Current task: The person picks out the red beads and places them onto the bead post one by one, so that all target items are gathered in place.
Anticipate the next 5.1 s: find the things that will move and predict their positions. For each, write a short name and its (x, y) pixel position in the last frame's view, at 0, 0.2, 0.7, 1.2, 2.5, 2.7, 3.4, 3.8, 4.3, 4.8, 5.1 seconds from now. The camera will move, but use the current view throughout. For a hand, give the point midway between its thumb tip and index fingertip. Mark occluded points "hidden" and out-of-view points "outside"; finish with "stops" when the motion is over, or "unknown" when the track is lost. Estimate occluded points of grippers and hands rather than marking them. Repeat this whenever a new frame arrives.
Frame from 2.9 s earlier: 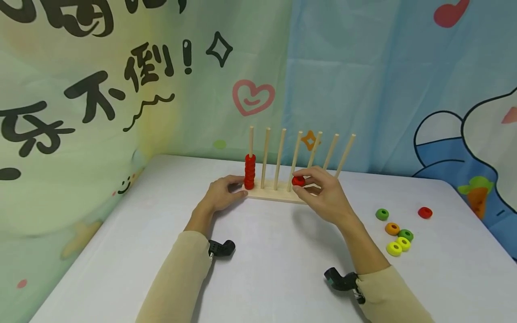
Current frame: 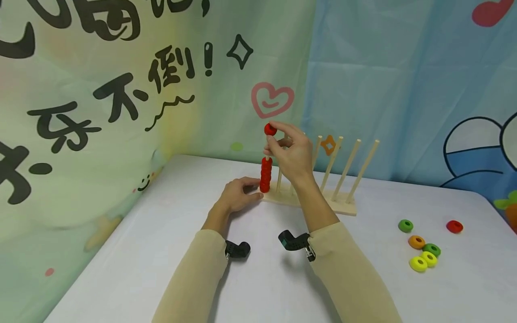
red wooden bead: (270, 129) (270, 129) (268, 155) stops
right hand: (274, 132) (273, 132) (275, 129) (301, 141) (429, 184) (432, 188) (443, 201) (448, 208) (450, 213) (450, 218) (450, 221)

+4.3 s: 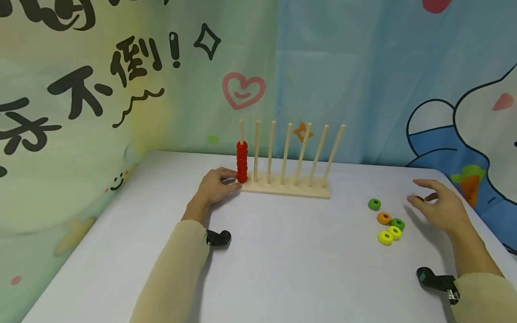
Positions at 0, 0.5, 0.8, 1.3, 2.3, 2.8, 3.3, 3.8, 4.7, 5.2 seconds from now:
red wooden bead: (416, 200) (416, 200) (416, 200) (415, 202) (423, 188) (409, 175) (389, 166) (362, 160) (324, 156) (306, 149)
right hand: (413, 188) (414, 193) (414, 196) (415, 198) (419, 184) (408, 172) (388, 165) (361, 163) (323, 158) (308, 152)

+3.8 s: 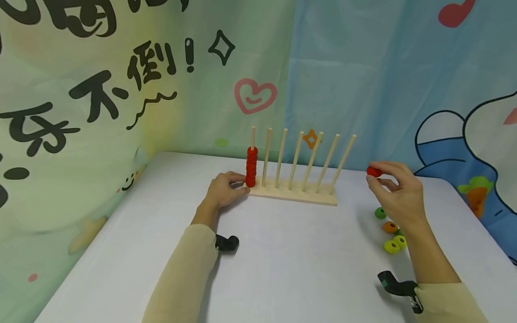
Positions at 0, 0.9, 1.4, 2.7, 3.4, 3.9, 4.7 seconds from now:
red wooden bead: (374, 171) (337, 166) (320, 159) (275, 143) (251, 130) (249, 131) (251, 144)
right hand: (371, 172) (334, 167) (319, 160) (279, 146) (258, 133) (254, 132) (260, 131)

